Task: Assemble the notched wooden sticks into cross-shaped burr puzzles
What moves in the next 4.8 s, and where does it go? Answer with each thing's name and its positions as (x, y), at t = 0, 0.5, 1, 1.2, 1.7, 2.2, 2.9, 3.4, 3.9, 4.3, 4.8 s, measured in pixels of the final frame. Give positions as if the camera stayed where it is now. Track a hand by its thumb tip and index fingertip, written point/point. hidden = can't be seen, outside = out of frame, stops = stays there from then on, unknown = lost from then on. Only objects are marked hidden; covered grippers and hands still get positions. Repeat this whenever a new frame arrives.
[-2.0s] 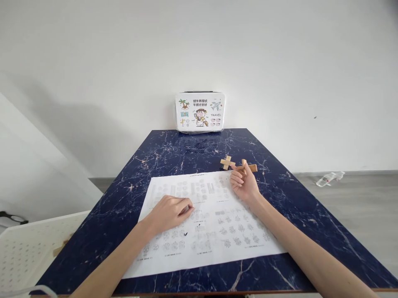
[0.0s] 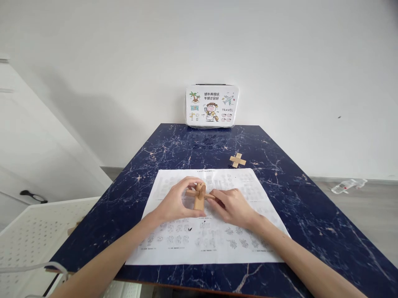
flat wooden slat with side notch: (200, 198) (198, 198) (196, 198) (197, 199) (200, 198) (201, 198) (204, 199) (204, 201) (203, 202) (203, 200) (187, 186)
flat wooden slat with closed slot: (200, 194) (198, 191) (194, 191) (198, 200) (202, 198) (203, 198) (206, 202) (206, 204) (205, 204) (210, 186) (215, 183)
flat wooden slat with slot and notches: (201, 195) (200, 195) (199, 194) (200, 198) (200, 198) (201, 197) (203, 198) (202, 199) (203, 197) (207, 186) (212, 182)
left hand: (207, 217)/(205, 184) (208, 217)/(203, 179) (208, 213)/(202, 177) (208, 219)/(205, 178) (211, 219)/(207, 181) (211, 217)/(207, 180) (200, 207)/(206, 184) (211, 222)/(208, 180) (211, 221)/(213, 196) (208, 207)/(209, 203) (189, 178)/(190, 187)
right hand: (210, 200)/(216, 206) (206, 201)/(210, 207) (213, 189)/(211, 196) (209, 192)/(215, 202) (207, 191)/(216, 206) (208, 191)/(214, 205) (210, 191)/(216, 207) (208, 193)/(211, 202) (208, 193)/(211, 199) (215, 182)/(216, 190) (219, 179)/(222, 187)

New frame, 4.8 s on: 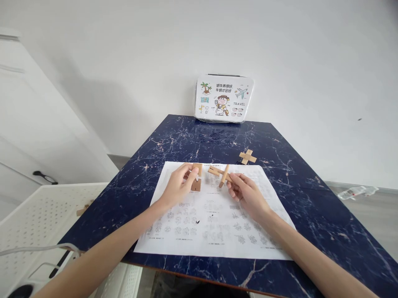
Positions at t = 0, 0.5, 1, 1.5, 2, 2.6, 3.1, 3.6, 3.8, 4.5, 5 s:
flat wooden slat with side notch: (197, 177) (192, 175) (193, 179) (183, 172) (179, 173) stops
flat wooden slat with closed slot: (224, 176) (223, 177) (222, 177) (220, 180) (214, 188) (210, 191) (210, 191) (211, 190) (209, 187) (209, 185) (205, 182)
flat wooden slat with slot and notches: (221, 175) (221, 176) (220, 176) (217, 179) (210, 188) (208, 191) (207, 191) (208, 190) (211, 187) (213, 184) (217, 181)
left hand: (198, 169)/(198, 178) (194, 171)/(192, 164) (200, 184)/(201, 171) (183, 176)/(186, 163) (215, 210)/(211, 166) (215, 216)/(211, 168) (215, 213)/(213, 172) (216, 212)/(214, 176) (214, 206)/(211, 172) (215, 204)/(210, 170) (211, 200)/(207, 168)
right hand: (230, 172)/(231, 182) (230, 173)/(231, 182) (229, 173)/(231, 182) (227, 175)/(228, 186) (220, 182)/(222, 192) (216, 185)/(216, 192) (217, 185)/(218, 193) (217, 184)/(219, 192) (221, 181)/(222, 189) (223, 177)/(225, 185) (227, 174)/(228, 183)

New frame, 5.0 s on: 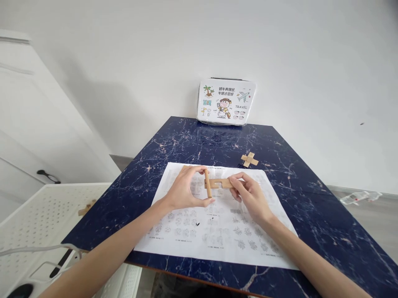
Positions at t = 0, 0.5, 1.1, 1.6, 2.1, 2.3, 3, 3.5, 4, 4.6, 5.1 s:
flat wooden slat with side notch: (183, 172) (183, 172) (183, 172) (182, 171) (171, 171) stops
flat wooden slat with closed slot: (208, 184) (202, 182) (199, 187) (189, 179) (176, 173) (174, 177) stops
flat wooden slat with slot and notches: (220, 183) (225, 184) (212, 192) (195, 189) (185, 177) stops
short notched pale wooden block: (249, 160) (249, 160) (249, 160) (249, 160) (249, 160) (249, 160) (249, 160) (250, 159) (238, 165) (213, 194) (212, 191)
short notched pale wooden block: (249, 160) (249, 160) (249, 160) (249, 160) (249, 160) (249, 160) (249, 160) (250, 159) (238, 164) (213, 192) (213, 190)
short notched pale wooden block: (250, 160) (250, 160) (250, 160) (250, 160) (250, 160) (250, 160) (250, 160) (250, 160) (239, 166) (213, 194) (216, 190)
left hand: (213, 202)/(209, 170) (208, 196)/(206, 171) (210, 201)/(212, 177) (202, 188)/(207, 179) (187, 178)/(199, 172) (195, 180)/(203, 178) (204, 192)/(210, 195) (205, 192)/(210, 196) (206, 190)/(209, 192) (218, 213)/(218, 183) (217, 208)/(215, 181)
right hand: (230, 176)/(230, 185) (236, 173)/(234, 181) (228, 193)/(218, 180) (223, 198)/(212, 189) (223, 197)/(213, 192) (225, 191)/(218, 188) (244, 170)/(253, 152) (243, 169)/(248, 157) (241, 168)/(245, 171) (220, 201)/(223, 201) (217, 196)/(216, 190)

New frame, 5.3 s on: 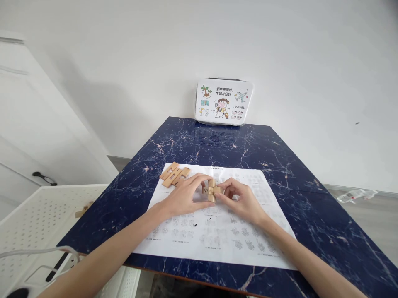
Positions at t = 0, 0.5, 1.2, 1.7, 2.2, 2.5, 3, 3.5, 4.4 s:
short notched pale wooden block: (208, 190) (208, 191) (207, 190) (208, 195) (210, 192) (210, 193) (210, 190) (224, 177) (212, 181)
short notched pale wooden block: (215, 190) (216, 190) (215, 189) (218, 195) (220, 192) (220, 192) (218, 190) (232, 177) (218, 186)
left hand: (215, 206)/(213, 182) (213, 207)/(214, 181) (214, 205)/(213, 181) (213, 211)/(216, 183) (215, 209)/(215, 182) (213, 210)/(215, 185) (213, 207)/(214, 183) (209, 199)/(207, 179) (215, 197)/(212, 197)
right hand: (216, 195)/(217, 191) (220, 189)/(223, 204) (218, 190)/(223, 204) (222, 187)/(230, 207) (224, 185)/(227, 207) (223, 186)/(228, 207) (222, 185)/(229, 205) (235, 171)/(239, 191) (224, 181)/(227, 197)

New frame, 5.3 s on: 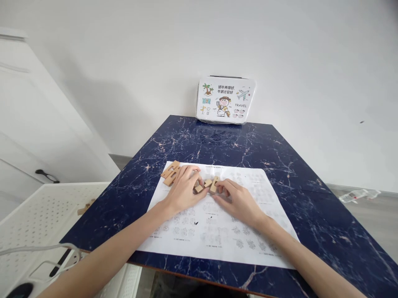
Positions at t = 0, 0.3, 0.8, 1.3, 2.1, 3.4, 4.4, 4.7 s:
flat wooden slat with closed slot: (172, 176) (172, 176) (172, 176) (168, 174) (168, 172) (168, 172) (172, 166) (171, 167)
short notched pale wooden block: (200, 186) (196, 178) (197, 179) (194, 175) (189, 171) stops
short notched pale wooden block: (213, 185) (206, 186) (202, 187) (194, 180) stops
left hand: (207, 187)/(201, 187) (201, 179)/(198, 176) (203, 181)/(202, 179) (195, 180)/(199, 176) (206, 201)/(210, 203) (206, 200)/(206, 203) (181, 165)/(176, 163) (180, 166)/(174, 160)
right hand: (216, 196)/(215, 190) (215, 200)/(206, 188) (222, 192)/(212, 185) (221, 194)/(211, 187) (221, 195)/(213, 198) stops

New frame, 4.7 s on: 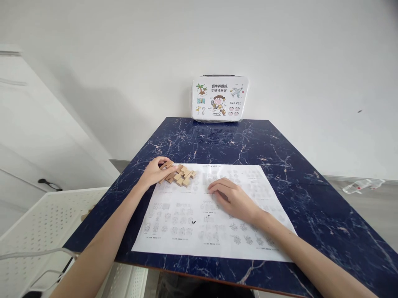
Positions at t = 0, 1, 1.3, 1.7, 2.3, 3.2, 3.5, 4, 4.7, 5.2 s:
flat wooden slat with side notch: (164, 166) (162, 164) (163, 164) (163, 165) (164, 165) (185, 176) (198, 187) (198, 184) (192, 190) (197, 183)
flat wooden slat with closed slot: (168, 169) (165, 165) (166, 166) (166, 166) (167, 166) (190, 177) (202, 195) (202, 208) (207, 206) (207, 206)
flat wooden slat with slot and notches: (173, 174) (170, 169) (171, 169) (170, 166) (171, 164) (197, 176) (208, 198) (215, 194) (207, 188) (216, 179)
left hand: (177, 167)/(171, 162) (170, 169)/(164, 157) (170, 167)/(166, 160) (174, 167)/(166, 162) (173, 166)/(164, 170) (199, 176)/(192, 181) (215, 195)/(206, 198) (210, 185)/(211, 183) (197, 170)/(206, 173) (206, 185)/(209, 172)
right hand: (217, 193)/(209, 196) (217, 193)/(208, 196) (217, 193)/(209, 196) (217, 193)/(209, 197) (217, 193)/(209, 197) (213, 190)/(208, 191) (215, 187)/(214, 191) (219, 178)/(221, 186) (218, 181)/(215, 183) (226, 171)/(224, 176)

